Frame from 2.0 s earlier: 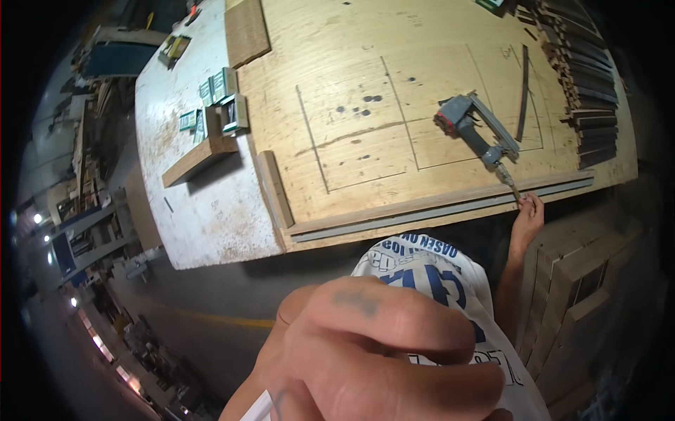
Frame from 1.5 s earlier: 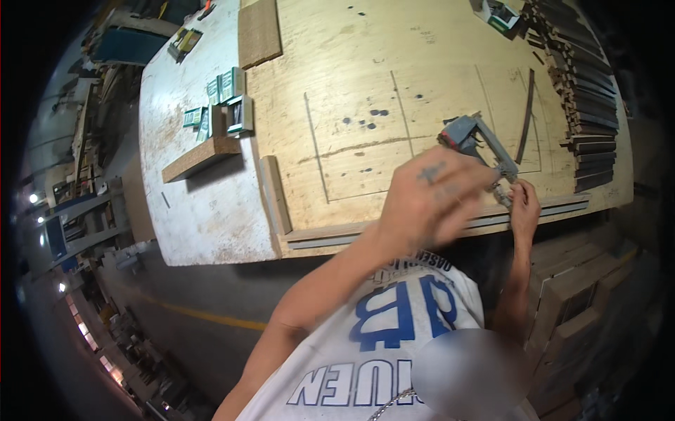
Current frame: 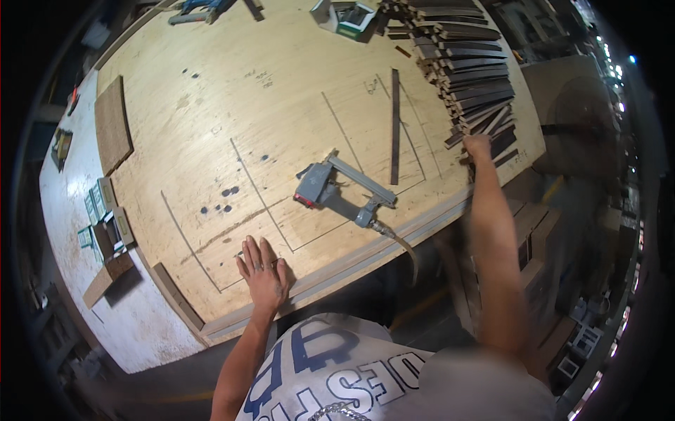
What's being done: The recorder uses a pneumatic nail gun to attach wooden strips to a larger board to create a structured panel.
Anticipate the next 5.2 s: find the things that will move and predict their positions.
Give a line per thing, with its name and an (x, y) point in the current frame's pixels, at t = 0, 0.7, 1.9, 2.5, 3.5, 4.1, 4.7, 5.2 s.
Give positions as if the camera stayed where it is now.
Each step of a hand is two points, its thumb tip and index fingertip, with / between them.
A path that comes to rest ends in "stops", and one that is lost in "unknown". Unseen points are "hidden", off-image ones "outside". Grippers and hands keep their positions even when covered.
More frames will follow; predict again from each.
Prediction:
large bunch of wooden strips: (489, 135) (478, 139) (467, 149) hidden (183, 317) (186, 310) (195, 275) (209, 278)
right hand: (460, 134)/(492, 140) (483, 129)/(482, 146) (374, 121)/(360, 117) (406, 155)/(394, 147) (248, 271)/(226, 237) (224, 234)/(216, 222) (240, 245)/(227, 228) (263, 274)/(258, 263)

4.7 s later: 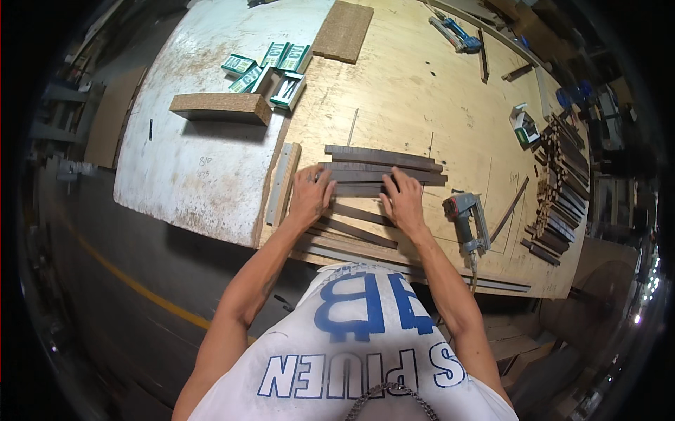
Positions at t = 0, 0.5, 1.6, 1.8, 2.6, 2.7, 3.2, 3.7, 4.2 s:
large bunch of wooden strips: (369, 181) (361, 194) (362, 202) (359, 208) (351, 233) (358, 235) (368, 200) (364, 197) (360, 195)
left hand: (332, 183)/(329, 171) (329, 236)/(328, 222) (308, 195)/(308, 186) (318, 197)/(318, 188) (344, 239)/(340, 221) (348, 237)/(344, 219) (351, 222)/(349, 209) (335, 201)/(335, 179) (322, 203)/(328, 195)
right hand: (380, 198)/(384, 179) (371, 231)/(374, 222) (396, 217)/(396, 200) (393, 232)/(387, 226) (397, 237)/(398, 244) (401, 235)/(403, 241) (403, 209)/(410, 199) (394, 205)/(395, 195) (388, 198)/(381, 187)

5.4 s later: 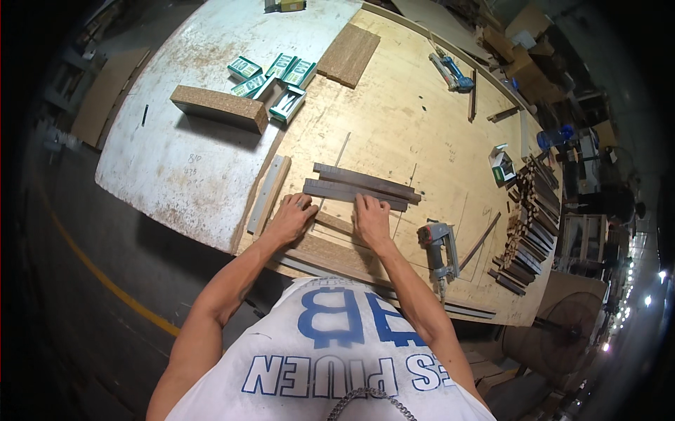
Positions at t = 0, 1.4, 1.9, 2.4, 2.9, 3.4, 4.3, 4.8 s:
large bunch of wooden strips: (337, 219) (339, 225) (338, 229) (338, 230) (339, 230) (341, 230) (344, 233) (335, 237)
left hand: (312, 220)/(315, 209) (308, 222)/(320, 203) (314, 219)/(330, 203) (312, 224)/(330, 212) (316, 225)/(329, 214) (316, 227)/(326, 217) (317, 228)/(333, 197) (324, 229)/(336, 218)
right hand: (354, 214)/(359, 196) (354, 218)/(356, 216) (352, 222)/(353, 220) (351, 225)/(354, 224) (356, 222)/(356, 222) (363, 216)/(364, 215) (366, 222)/(370, 218) (377, 228)/(383, 221)

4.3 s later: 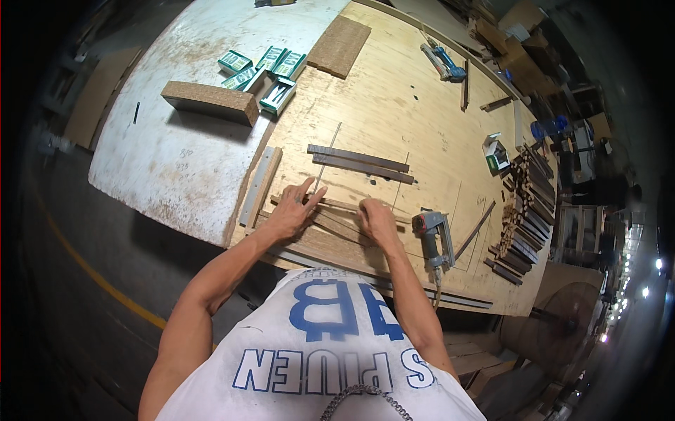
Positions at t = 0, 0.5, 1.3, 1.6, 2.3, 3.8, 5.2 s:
large bunch of wooden strips: (337, 223) (328, 228) (328, 223) (325, 223) (326, 222) (320, 235) (320, 232)
left hand: (310, 219)/(325, 188) (317, 220)/(329, 209) (320, 224)/(325, 203) (314, 220)/(318, 206) (321, 223)/(321, 203) (348, 180)/(351, 159) (334, 222)/(332, 211)
right hand: (359, 212)/(363, 209) (370, 218)/(376, 211) (378, 217)/(390, 218) (377, 218)/(384, 222) (360, 222)/(364, 214) (383, 184)/(387, 165) (378, 225)/(389, 216)

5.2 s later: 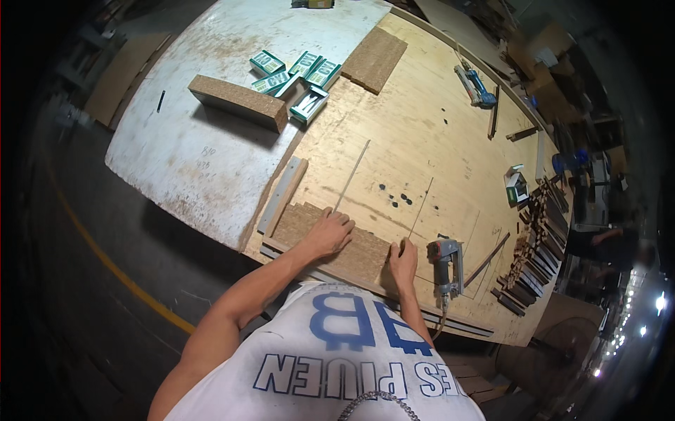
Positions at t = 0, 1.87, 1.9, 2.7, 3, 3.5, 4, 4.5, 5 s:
small bunch of wooden strips: hidden (507, 319) (499, 310) (442, 258) (379, 211) (367, 210) (363, 206) (354, 217) (345, 214)
left hand: (351, 238)/(350, 227) (330, 247)/(330, 221) (332, 245)/(331, 220) (336, 234)/(336, 210) (331, 240)/(330, 224) (351, 234)/(357, 213) (346, 237)/(349, 222) (352, 228)/(352, 208) (341, 232)/(342, 208)
right hand: (393, 245)/(405, 237) (485, 310)/(481, 314) (485, 313)/(481, 318) (408, 268)/(403, 267) (407, 248)/(406, 239) (392, 239)/(395, 228) (386, 232)/(387, 223) (377, 232)/(379, 222) (383, 235)/(394, 228)

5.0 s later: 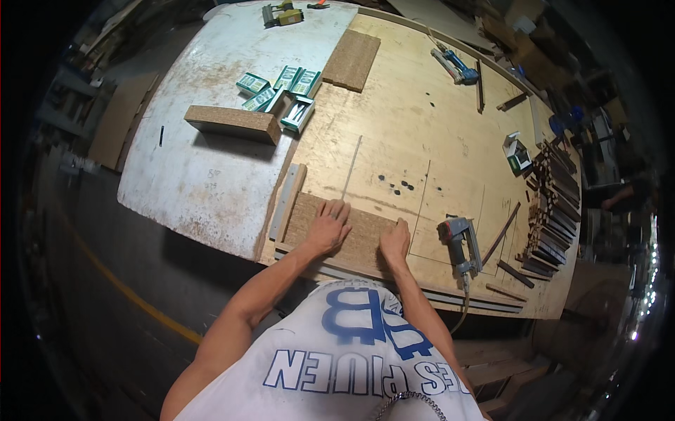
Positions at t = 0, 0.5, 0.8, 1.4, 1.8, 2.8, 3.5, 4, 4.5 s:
left hand: (350, 228)/(347, 205) (350, 227)/(346, 204) (347, 227)/(344, 203) (345, 225)/(342, 201) (344, 223)/(343, 199) (352, 222)/(349, 204) (357, 224)/(353, 203) (357, 224)/(354, 205) (363, 215)/(355, 208)
right hand: (392, 225)/(403, 217) (390, 250)/(404, 241) (387, 261)/(401, 250) (392, 258)/(394, 251) (403, 219)/(398, 220) (381, 255)/(390, 251) (381, 262)/(394, 256) (371, 210)/(391, 196) (375, 214)/(391, 199)

